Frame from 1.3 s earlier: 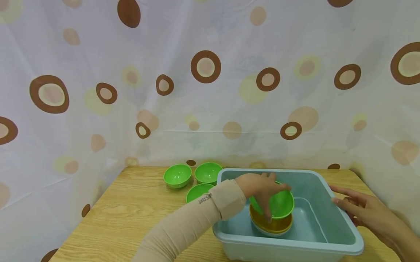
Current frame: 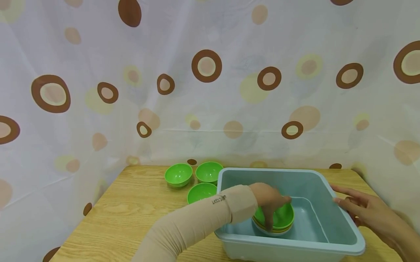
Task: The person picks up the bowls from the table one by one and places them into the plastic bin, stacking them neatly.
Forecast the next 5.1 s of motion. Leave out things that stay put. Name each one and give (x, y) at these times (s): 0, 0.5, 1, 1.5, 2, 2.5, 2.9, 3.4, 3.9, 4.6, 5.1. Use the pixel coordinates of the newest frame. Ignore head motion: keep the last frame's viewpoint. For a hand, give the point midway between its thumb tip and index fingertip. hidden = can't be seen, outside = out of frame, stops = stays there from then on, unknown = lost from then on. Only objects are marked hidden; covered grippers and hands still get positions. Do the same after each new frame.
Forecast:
left hand: (284, 212) (284, 210) (276, 208) (264, 186) (237, 155) (215, 158) (210, 172) (213, 184) (216, 191) (217, 194) (218, 195)

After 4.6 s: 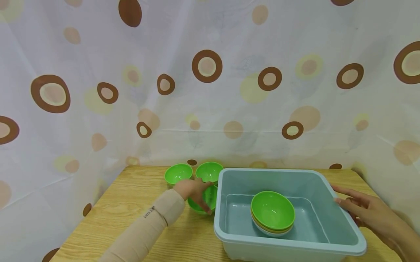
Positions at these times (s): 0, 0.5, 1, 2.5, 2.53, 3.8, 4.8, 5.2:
green plastic bowl: (203, 199) (204, 200) (202, 198) (241, 166) (243, 166) (279, 195) (275, 208) (275, 209)
left hand: (217, 195) (218, 196) (216, 194) (253, 166) (254, 166) (288, 196) (286, 206) (287, 209)

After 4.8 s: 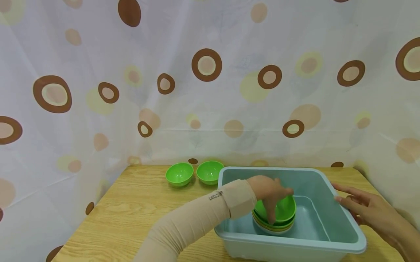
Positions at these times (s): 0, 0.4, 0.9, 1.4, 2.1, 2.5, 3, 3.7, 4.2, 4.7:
left hand: (286, 205) (287, 207) (287, 208) (284, 209) (244, 173) (217, 153) (202, 154) (196, 166) (195, 168) (192, 168)

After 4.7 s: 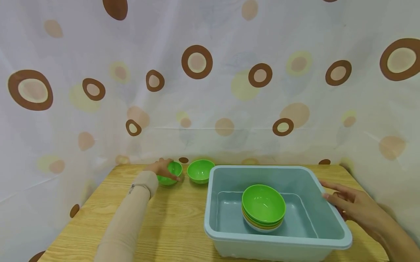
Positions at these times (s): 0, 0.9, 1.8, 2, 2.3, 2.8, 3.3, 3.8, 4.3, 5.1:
green plastic bowl: (169, 173) (168, 173) (171, 167) (177, 163) (190, 159) (217, 157) (252, 168) (272, 186) (268, 195) (264, 202)
left hand: (182, 168) (184, 168) (190, 165) (195, 162) (209, 160) (234, 161) (267, 174) (284, 191) (281, 199) (278, 206)

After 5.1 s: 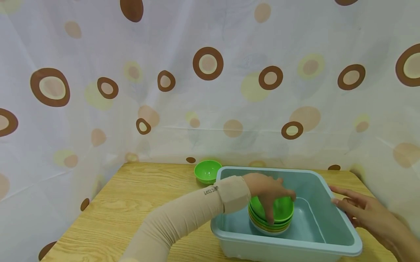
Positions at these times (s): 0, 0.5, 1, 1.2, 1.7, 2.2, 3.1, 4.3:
left hand: (285, 210) (286, 211) (280, 205) (276, 197) (260, 169) (243, 145) (221, 148) (221, 167)

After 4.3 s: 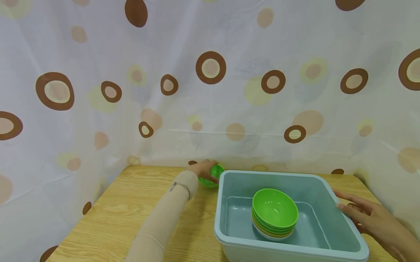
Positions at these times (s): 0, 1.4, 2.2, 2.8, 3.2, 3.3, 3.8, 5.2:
green plastic bowl: (212, 176) (211, 178) (212, 178) (210, 172) (209, 162) (209, 161) (222, 157) (281, 200)
left hand: (223, 171) (224, 173) (226, 174) (224, 169) (224, 160) (225, 159) (239, 158) (291, 205)

